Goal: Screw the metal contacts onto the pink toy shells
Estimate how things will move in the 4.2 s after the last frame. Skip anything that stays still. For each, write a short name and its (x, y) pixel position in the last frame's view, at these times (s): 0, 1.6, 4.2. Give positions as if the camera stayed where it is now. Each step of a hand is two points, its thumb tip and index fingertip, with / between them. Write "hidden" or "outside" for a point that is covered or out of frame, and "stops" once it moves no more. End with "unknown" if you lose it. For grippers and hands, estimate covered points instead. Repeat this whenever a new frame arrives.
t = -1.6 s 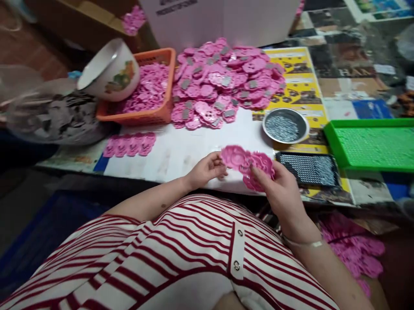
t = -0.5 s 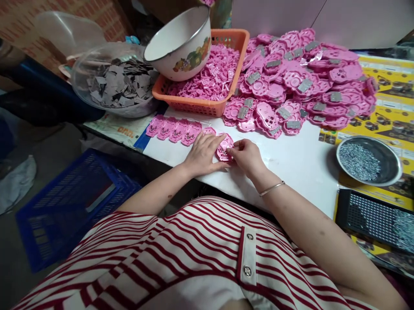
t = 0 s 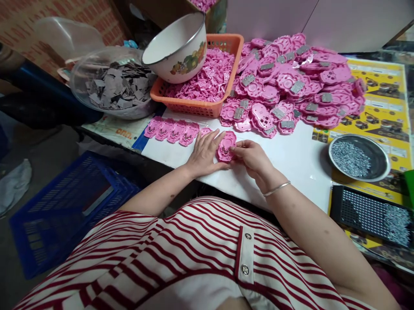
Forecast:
left hand: (229, 166)/(225, 133) (236, 198)/(262, 190) (245, 198)/(253, 182)
right hand: (230, 147)/(236, 147) outside (356, 285)/(344, 277)

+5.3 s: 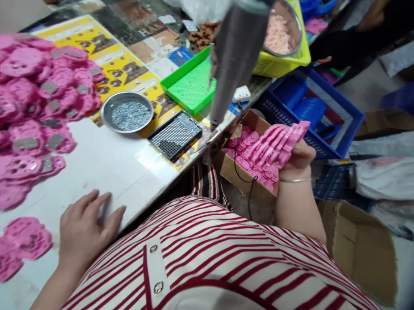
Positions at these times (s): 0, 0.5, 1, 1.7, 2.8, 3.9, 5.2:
stack of pink toy shells: hidden outside outside (73, 167) (87, 163) (97, 153) (58, 168)
left hand: (121, 205)/(110, 194) (42, 214)/(37, 203) (66, 203)/(36, 195) (103, 186)/(83, 170) (116, 179)/(104, 164) (134, 161)/(131, 150) (79, 201)/(42, 188)

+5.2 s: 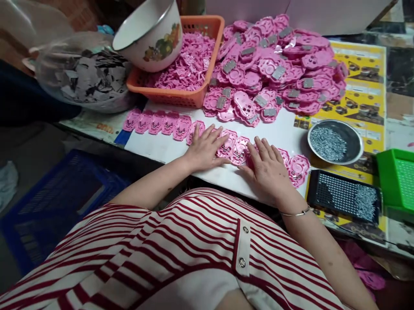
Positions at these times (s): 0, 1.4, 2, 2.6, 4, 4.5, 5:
pink toy shell: hidden (204, 112) (223, 123) (298, 172) (300, 173) (300, 173) hidden
left hand: (228, 161)/(226, 136) (212, 132)/(195, 102) (229, 143)/(217, 112) (296, 192)/(298, 162) (280, 183)/(287, 160) (170, 116)/(166, 107) (184, 112)/(182, 106)
right hand: (238, 166)/(247, 143) (245, 181)/(256, 156) (230, 178)/(240, 152) (311, 184)/(309, 170) (313, 209)/(316, 189) unknown

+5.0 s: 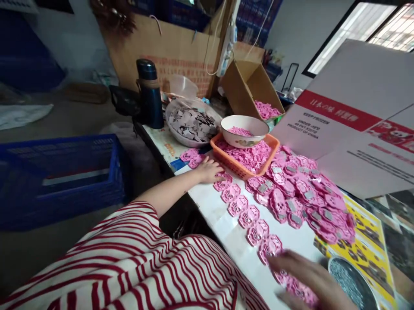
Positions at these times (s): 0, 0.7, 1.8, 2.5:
left hand: (225, 179)/(223, 171) (199, 162)/(195, 150) (193, 133)/(201, 126) (188, 139)/(198, 125)

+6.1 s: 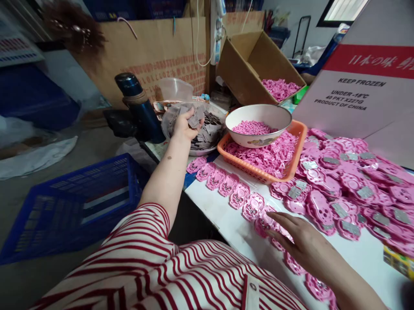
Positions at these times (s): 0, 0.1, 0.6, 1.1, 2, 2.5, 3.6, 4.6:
handful of grey flat pieces: (195, 116) (200, 125) (242, 209) (239, 214) (223, 214) (191, 197) (190, 190) (190, 189)
small grey flat piece: hidden hidden hidden (264, 210) (236, 206) (195, 164) (186, 163) (186, 163)
small grey flat piece: hidden hidden hidden hidden hidden hidden (190, 173) (202, 181)
left hand: (193, 108)/(197, 107) (199, 116)/(204, 113) (252, 208)/(253, 204) (249, 212)/(249, 208) (234, 213)/(234, 204) (197, 192)/(197, 187) (198, 186)/(198, 183) (197, 185)/(197, 181)
right hand: (273, 229)/(265, 213) (267, 223)/(259, 211) (264, 209)/(261, 212) (269, 209)/(269, 215) (239, 203)/(241, 205) (197, 163)/(196, 163) (189, 168)/(197, 174) (201, 182)/(203, 181)

